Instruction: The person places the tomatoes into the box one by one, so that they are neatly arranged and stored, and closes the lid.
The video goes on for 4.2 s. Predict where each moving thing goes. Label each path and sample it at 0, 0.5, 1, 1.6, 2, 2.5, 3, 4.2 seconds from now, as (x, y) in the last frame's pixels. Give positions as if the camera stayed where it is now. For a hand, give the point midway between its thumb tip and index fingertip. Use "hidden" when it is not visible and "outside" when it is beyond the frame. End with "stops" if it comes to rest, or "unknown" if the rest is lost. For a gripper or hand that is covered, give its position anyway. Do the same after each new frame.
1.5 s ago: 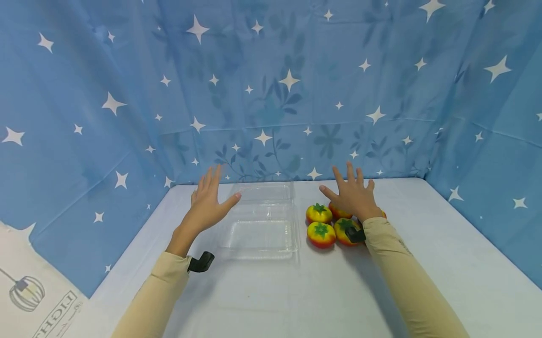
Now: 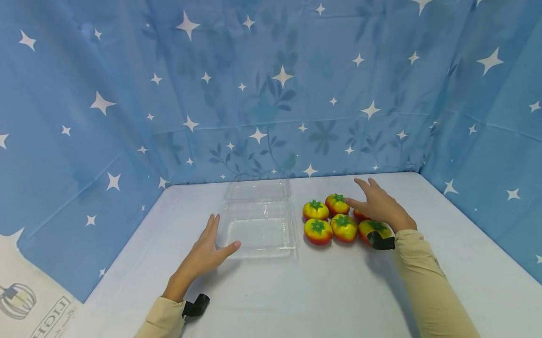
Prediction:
red and yellow tomato: (361, 214) (361, 214) (362, 211) (365, 209) (364, 198) (357, 189) (339, 184) (264, 191)
right hand: (355, 193) (357, 203) (361, 212) (366, 207) (364, 191) (355, 182) (338, 181) (263, 188)

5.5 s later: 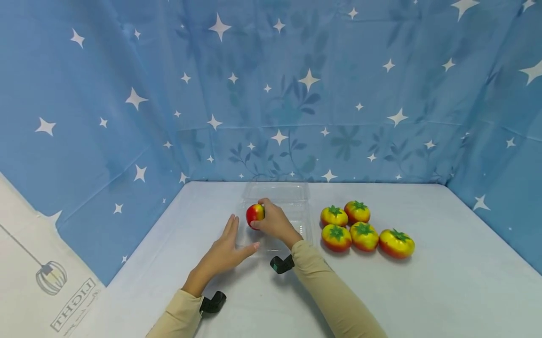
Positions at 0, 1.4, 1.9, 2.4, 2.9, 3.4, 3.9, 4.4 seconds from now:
right hand: (258, 214) (258, 217) (258, 217) (260, 213) (270, 209) (300, 208) (330, 214) (356, 213)

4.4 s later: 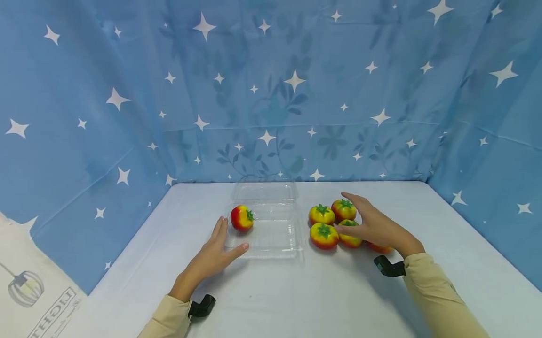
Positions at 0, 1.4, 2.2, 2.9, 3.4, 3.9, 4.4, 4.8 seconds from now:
red and yellow tomato: (381, 244) (380, 239) (384, 217) (360, 197) (330, 184) (300, 188) (279, 203) (264, 223)
right hand: (343, 211) (377, 239) (386, 217) (361, 195) (330, 181) (300, 185) (279, 200) (261, 219)

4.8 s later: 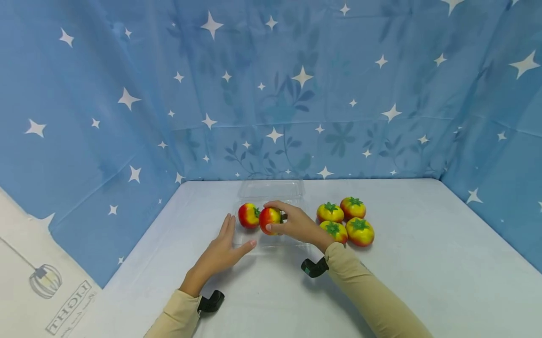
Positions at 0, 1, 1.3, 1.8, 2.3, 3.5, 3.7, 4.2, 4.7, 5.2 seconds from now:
red and yellow tomato: (271, 221) (251, 232) (249, 233) stops
right hand: (268, 217) (252, 233) (251, 233) (253, 232) (253, 233) (284, 197) (292, 191) (313, 182) (329, 185) (339, 190)

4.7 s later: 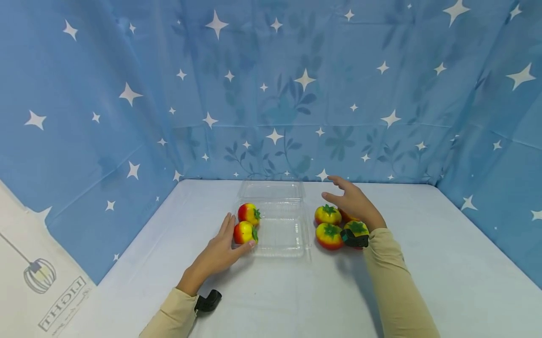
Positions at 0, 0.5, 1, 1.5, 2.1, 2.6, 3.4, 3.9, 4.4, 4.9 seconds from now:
red and yellow tomato: (347, 214) (347, 214) (347, 214) (350, 210) (350, 210) (351, 201) (339, 189) (323, 191) (306, 197) (291, 203)
right hand: (329, 187) (338, 193) (343, 198) (347, 207) (349, 208) (352, 196) (338, 184) (324, 186) (307, 193) (293, 200)

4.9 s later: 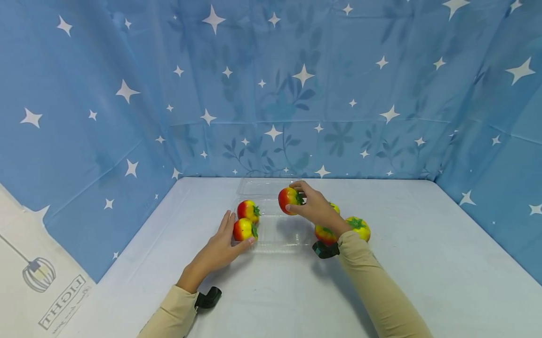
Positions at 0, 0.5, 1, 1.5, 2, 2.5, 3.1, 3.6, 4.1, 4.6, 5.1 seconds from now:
red and yellow tomato: (290, 200) (279, 202) (271, 208) (268, 212) stops
right hand: (292, 197) (281, 200) (273, 207) (271, 211) (272, 212) (271, 212) (274, 208) (276, 203) (284, 200) (309, 201) (337, 200)

